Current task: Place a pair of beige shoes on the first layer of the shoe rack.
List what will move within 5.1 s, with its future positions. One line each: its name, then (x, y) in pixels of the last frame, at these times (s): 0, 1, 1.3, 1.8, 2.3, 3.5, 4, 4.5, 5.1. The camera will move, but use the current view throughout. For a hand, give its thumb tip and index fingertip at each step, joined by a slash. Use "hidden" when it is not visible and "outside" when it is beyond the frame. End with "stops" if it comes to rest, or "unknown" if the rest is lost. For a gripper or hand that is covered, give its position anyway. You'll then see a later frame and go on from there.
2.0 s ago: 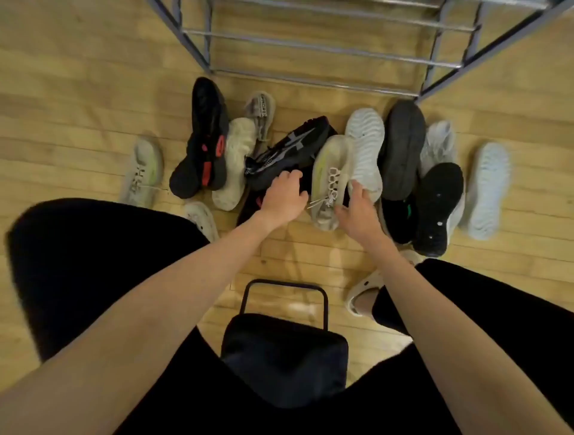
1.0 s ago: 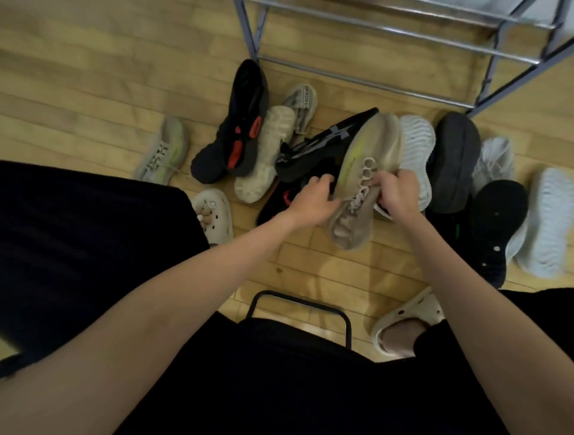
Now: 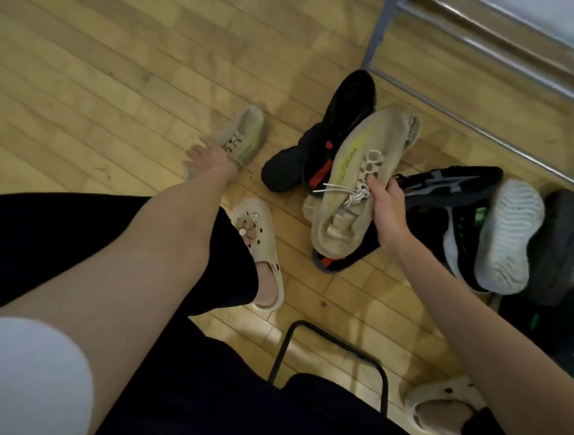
beige lace-up sneaker: (359, 182) (471, 241) (555, 299) outside outside (487, 243) (473, 213) (447, 203) (431, 125)
beige lace-up sneaker: (233, 144) (362, 159) (456, 182) (523, 245) (494, 215) (424, 251) (473, 254) (465, 242) (510, 168)
left hand: (235, 172)/(199, 138) (346, 174)/(368, 175) (422, 230)/(453, 212) (493, 284)/(513, 283) (505, 249)/(491, 249) (440, 256)/(431, 235) (458, 235)/(456, 228) (442, 224)/(440, 221) (435, 145)/(428, 139)
right hand: (368, 174)/(368, 168) (498, 224)/(471, 222) (553, 277)/(526, 268) outside outside (525, 246)/(506, 244) (506, 254)/(494, 253) (455, 259)/(447, 262) (540, 186)/(514, 194)

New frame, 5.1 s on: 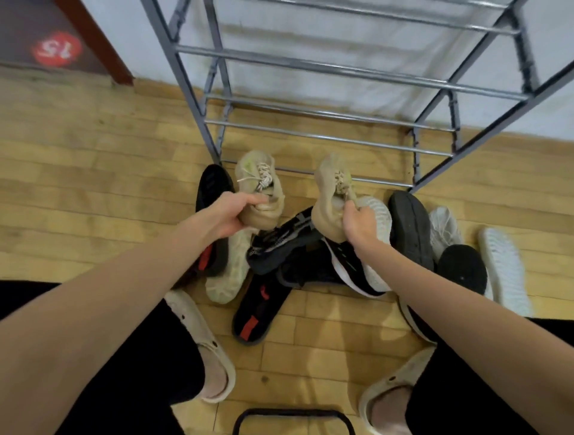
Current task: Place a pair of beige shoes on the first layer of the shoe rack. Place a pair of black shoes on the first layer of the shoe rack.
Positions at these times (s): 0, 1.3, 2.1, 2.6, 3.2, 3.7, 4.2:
beige lace-up sneaker: (260, 188) (247, 127) (247, 135) stops
beige lace-up sneaker: (333, 196) (280, 129) (282, 134) stops
black sneaker with gray stripes: (285, 239) (285, 239) (301, 227) (317, 244) (360, 254) (374, 264) (373, 278)
left hand: (268, 201)/(267, 198) (240, 147)/(233, 138) (268, 260)/(264, 249) (300, 257)/(305, 255) (353, 300)/(316, 263) (370, 301)/(359, 281) (354, 300)/(367, 301)
right hand: (351, 201)/(347, 211) (282, 157)/(285, 156) (321, 263)/(330, 251) (335, 235)/(326, 246) (372, 253)/(378, 246) (416, 253)/(399, 253) (411, 253)/(400, 254)

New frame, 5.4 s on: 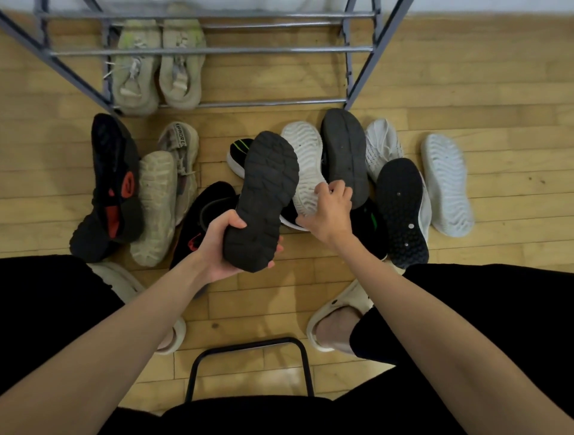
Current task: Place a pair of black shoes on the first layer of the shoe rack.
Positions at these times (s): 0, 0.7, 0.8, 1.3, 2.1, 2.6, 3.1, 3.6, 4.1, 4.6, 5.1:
black sneaker with gray stripes: (262, 201) (224, 197) (219, 196) (162, 206) (151, 198) (156, 206) (158, 192) (197, 172) (188, 184) (120, 218) (100, 242)
black shoe with flat gray sole: (242, 212) (242, 212) (242, 212) (242, 212) (211, 161) (252, 189) (260, 150) (268, 150) (327, 170) (234, 192) (231, 195)
white sneaker with ribbed sole: (304, 166) (298, 175) (294, 174) (289, 158) stops
left hand: (252, 226)/(280, 224) (218, 218)/(244, 222) (212, 210)/(239, 219) (145, 210)/(190, 220) (134, 203)/(185, 216) (138, 211)/(188, 221) (143, 206)/(193, 214) (195, 196)/(227, 209) (178, 204)/(204, 209) (113, 228)/(140, 227) (90, 252)/(121, 246)
right hand: (298, 217)/(320, 199) (283, 219)/(317, 192) (275, 214)/(308, 188) (281, 209)/(277, 174) (199, 178)/(231, 124) (261, 236)/(290, 187) (247, 219)/(297, 190) (256, 233)/(308, 200) (294, 220)/(352, 204) (236, 236)/(268, 206) (164, 222)/(181, 225)

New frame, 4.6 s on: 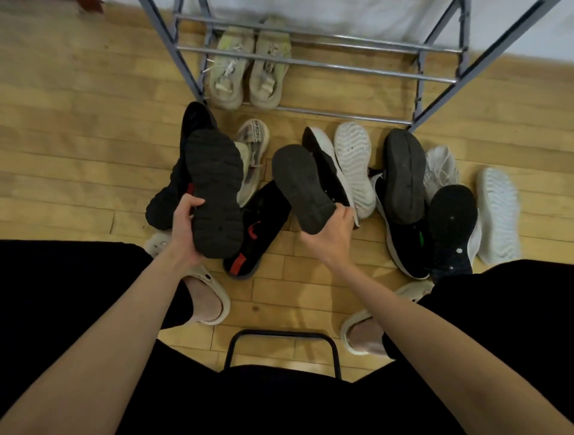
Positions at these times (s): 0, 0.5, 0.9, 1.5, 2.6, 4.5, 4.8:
black sneaker with gray stripes: (215, 193) (183, 210) (245, 203) (239, 199) (274, 193) (356, 153) (363, 148)
black sneaker with gray stripes: (164, 206) (164, 206) (164, 206) (169, 197) (185, 167) (274, 120) (285, 111)
left hand: (207, 200)/(230, 203) (180, 218)/(204, 217) (214, 194)/(228, 213) (167, 202)/(152, 207) (164, 219)/(171, 193) (266, 150)/(266, 134) (277, 143)/(277, 126)
right hand: (300, 228)/(332, 207) (240, 204)/(249, 211) (255, 172)/(261, 176) (249, 175)/(261, 173) (287, 168)/(287, 156) (344, 166)/(322, 178) unknown

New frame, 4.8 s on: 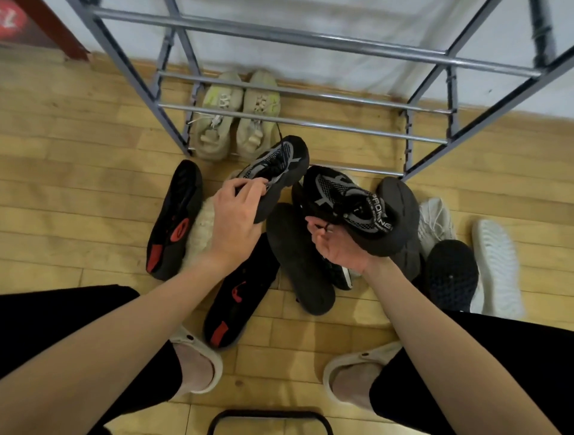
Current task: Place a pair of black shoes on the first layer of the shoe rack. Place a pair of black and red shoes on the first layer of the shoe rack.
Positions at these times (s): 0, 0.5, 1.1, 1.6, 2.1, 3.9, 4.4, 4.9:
black sneaker with gray stripes: (356, 210) (367, 204) (385, 135) (377, 133) stops
black sneaker with gray stripes: (273, 175) (285, 176) (322, 135) (327, 120) (322, 126) stops
black and red shoe: (240, 291) (240, 291) (240, 291) (240, 291) (240, 291) (226, 276) (256, 250) (248, 239)
left hand: (264, 207)/(264, 190) (274, 213)/(278, 190) (309, 161)/(318, 149) (302, 171)/(318, 143) (278, 190)/(283, 173) (234, 317)/(194, 292) (166, 248)/(140, 256) (163, 234)/(152, 250)

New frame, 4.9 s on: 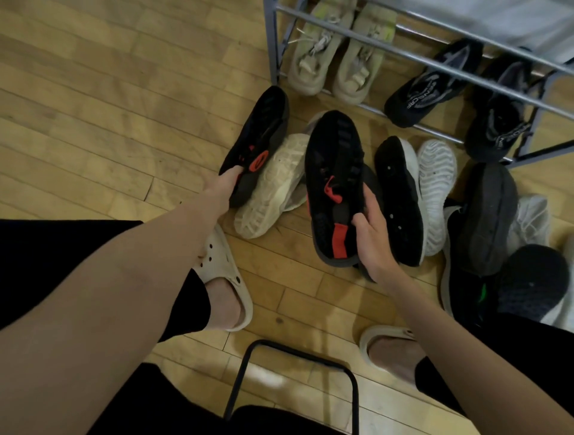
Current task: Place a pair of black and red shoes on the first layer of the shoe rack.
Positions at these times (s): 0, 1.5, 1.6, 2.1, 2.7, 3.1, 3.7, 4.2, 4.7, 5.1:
black and red shoe: (335, 188) (439, 251) (435, 243) (480, 244) (466, 248) (498, 254) (515, 236) (556, 172) (465, 8) outside
black and red shoe: (255, 145) (329, 222) (328, 229) (346, 211) (355, 214) (362, 203) (369, 178) (361, 125) outside outside
left hand: (245, 161)/(225, 175) (337, 244)/(354, 250) (324, 250)/(348, 258) (356, 247)/(380, 254) (418, 222)/(405, 262) (352, 207)/(393, 238) (389, 191)/(417, 208) (425, 166)/(383, 148) outside/(344, 10) outside
right hand: (353, 215)/(356, 179) (462, 248)/(422, 246) (447, 251)/(402, 244) (464, 268)/(430, 262) (454, 277)/(431, 237) (533, 307)/(439, 236) (496, 267)/(477, 235) (502, 212)/outside (435, 21)/(501, 9) outside

